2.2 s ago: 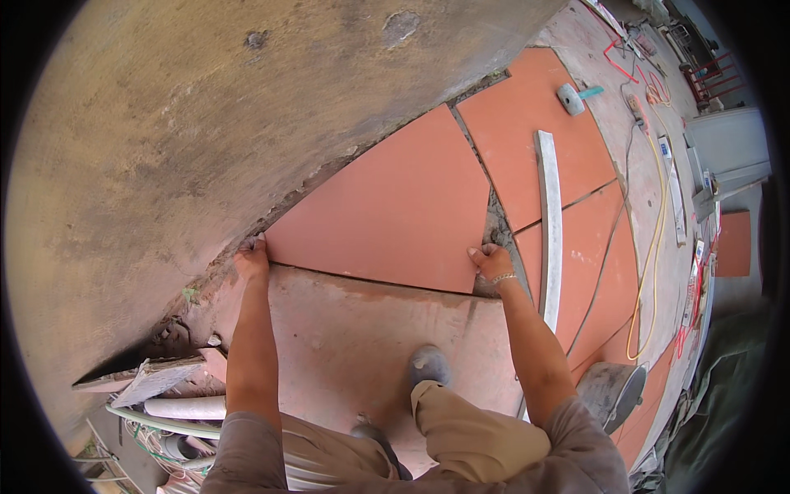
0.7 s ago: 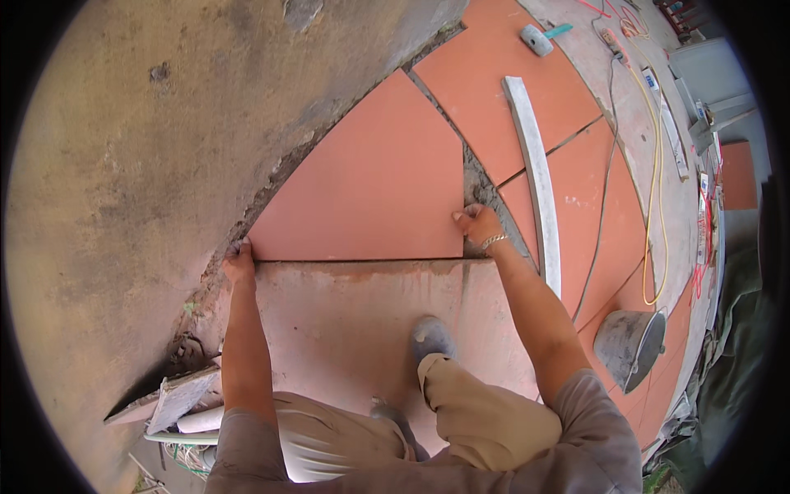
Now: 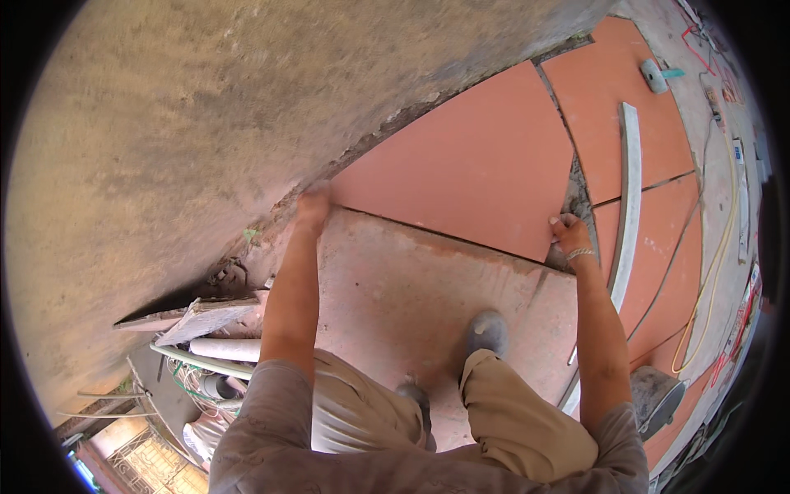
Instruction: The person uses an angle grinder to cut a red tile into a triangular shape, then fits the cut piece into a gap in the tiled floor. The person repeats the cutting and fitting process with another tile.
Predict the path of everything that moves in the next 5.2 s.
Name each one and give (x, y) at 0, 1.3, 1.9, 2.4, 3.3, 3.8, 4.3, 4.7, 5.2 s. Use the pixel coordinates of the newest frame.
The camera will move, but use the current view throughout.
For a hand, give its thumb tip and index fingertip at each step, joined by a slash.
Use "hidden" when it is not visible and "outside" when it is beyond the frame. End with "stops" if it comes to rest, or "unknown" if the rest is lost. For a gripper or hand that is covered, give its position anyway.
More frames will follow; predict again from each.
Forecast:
left hand: (325, 184)/(325, 187) (328, 185)/(331, 181) (328, 184)/(331, 182) (327, 184)/(329, 181) (326, 187)/(328, 183) (327, 184)/(331, 181) (327, 185)/(329, 180) (323, 185)/(327, 181) (424, 175)/(404, 147)
right hand: (550, 218)/(550, 224) (547, 223)/(549, 229) (543, 231)/(548, 240) (543, 233)/(543, 242) (545, 235)/(544, 243) (548, 234)/(546, 242) (545, 236)/(545, 242) (552, 254)/(559, 254) (540, 335)/(566, 315)

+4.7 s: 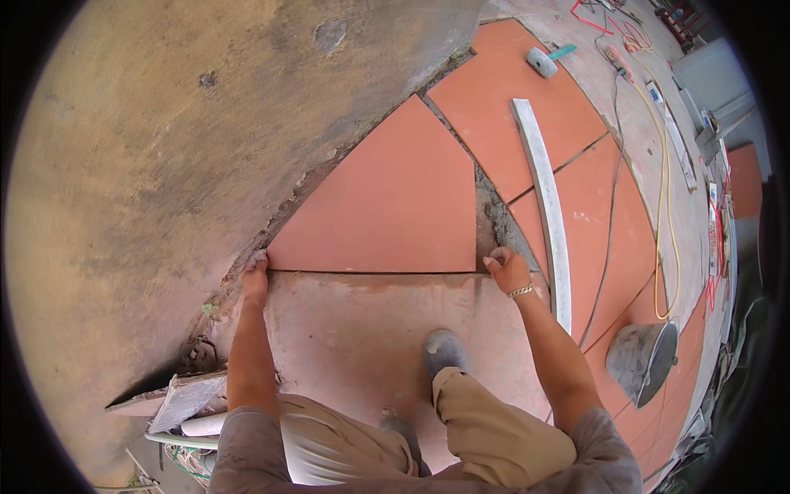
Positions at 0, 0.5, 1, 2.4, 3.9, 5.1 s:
left hand: (264, 255)/(267, 251) (345, 225)/(323, 205) (412, 203)/(384, 159) (318, 356)/(294, 319) (332, 359)/(306, 321) (336, 366)/(307, 326)
right hand: (485, 261)/(493, 259) (501, 337)/(521, 311) (496, 344)/(517, 313) (516, 334)/(533, 313) (506, 276)/(512, 265) (473, 193)/(466, 200)

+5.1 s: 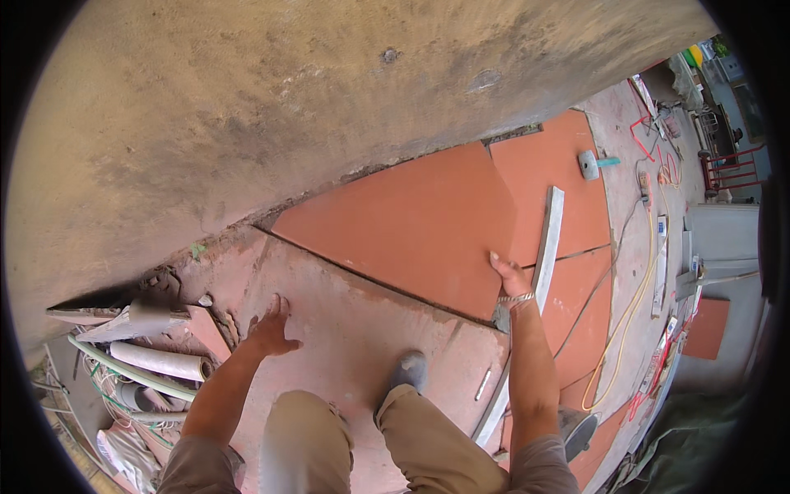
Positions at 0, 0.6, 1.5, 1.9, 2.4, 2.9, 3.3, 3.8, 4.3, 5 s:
angular cut red tile: (420, 225) (376, 456) outside hidden outside outside outside outside outside outside
left hand: (300, 349)/(283, 300) (364, 454)/(404, 432) unknown
right hand: (493, 252)/(481, 253) (502, 479)/(499, 440) outside outside unknown

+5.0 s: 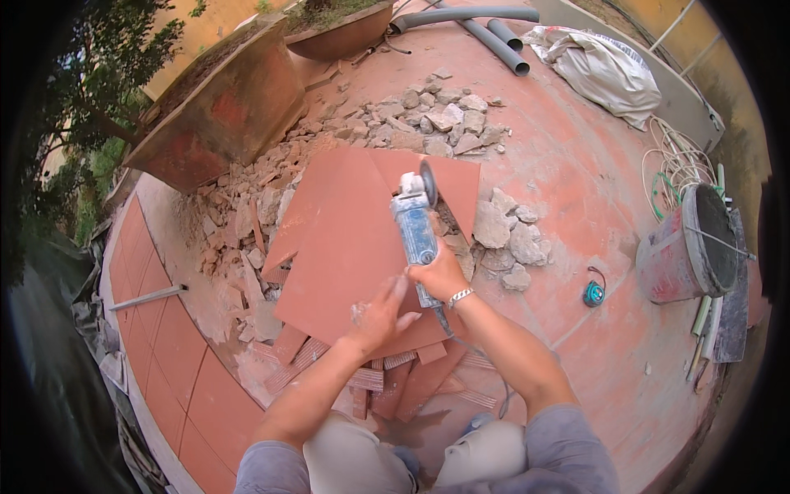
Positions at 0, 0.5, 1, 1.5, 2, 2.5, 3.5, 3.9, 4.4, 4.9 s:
angular cut red tile: (352, 259) (368, 267) (365, 265) (364, 265) hidden hidden hidden (358, 268) stops
blue angle grinder: (418, 235) (389, 227) (385, 229) (385, 228) (387, 230) (388, 232) (393, 239) (393, 242) (395, 244) (398, 248)
left hand: (409, 318)/(397, 270) (368, 314)/(347, 251) stops
right hand: (408, 268)/(424, 246) (386, 261)/(412, 232) (385, 262)/(407, 235) (384, 263)/(406, 240) (387, 265)/(411, 237) (388, 267)/(409, 244) (392, 277)/(415, 253) (393, 281)/(416, 257) (395, 283)/(418, 260) (397, 286)/(418, 262)

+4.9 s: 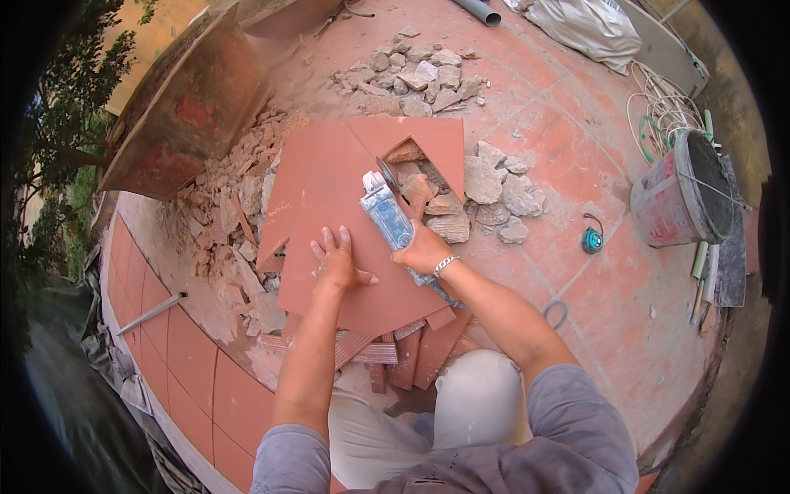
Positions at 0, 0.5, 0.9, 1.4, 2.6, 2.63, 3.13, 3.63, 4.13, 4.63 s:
blue angle grinder: (390, 217) (392, 221) (394, 222) (396, 227) (402, 237) (402, 237) (405, 237) (407, 241) stops
right hand: (396, 256)/(413, 228) (398, 259)/(415, 230) (399, 265)/(420, 228) (403, 269)/(420, 237) (409, 278)/(425, 247) (409, 278)/(425, 248) (412, 278)/(428, 247) (414, 283)/(430, 251) (416, 285)/(431, 255) (418, 286)/(431, 257)

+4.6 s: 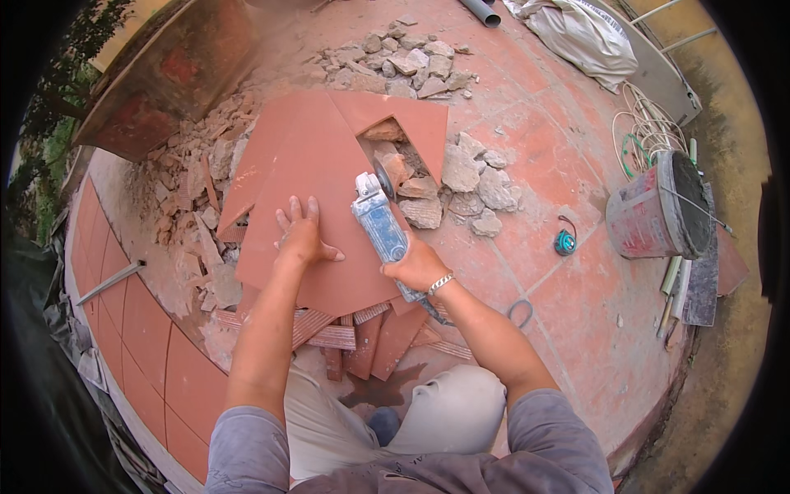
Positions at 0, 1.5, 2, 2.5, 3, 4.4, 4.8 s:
blue angle grinder: (380, 224) (387, 239) (388, 241) (390, 244) (391, 247) (397, 258) (398, 262)
right hand: (384, 268)/(400, 240) (390, 284)/(407, 253) (392, 287)/(407, 257) (394, 289)/(406, 262) (396, 294)/(410, 266) (403, 304)/(415, 275) (404, 308)/(416, 277)

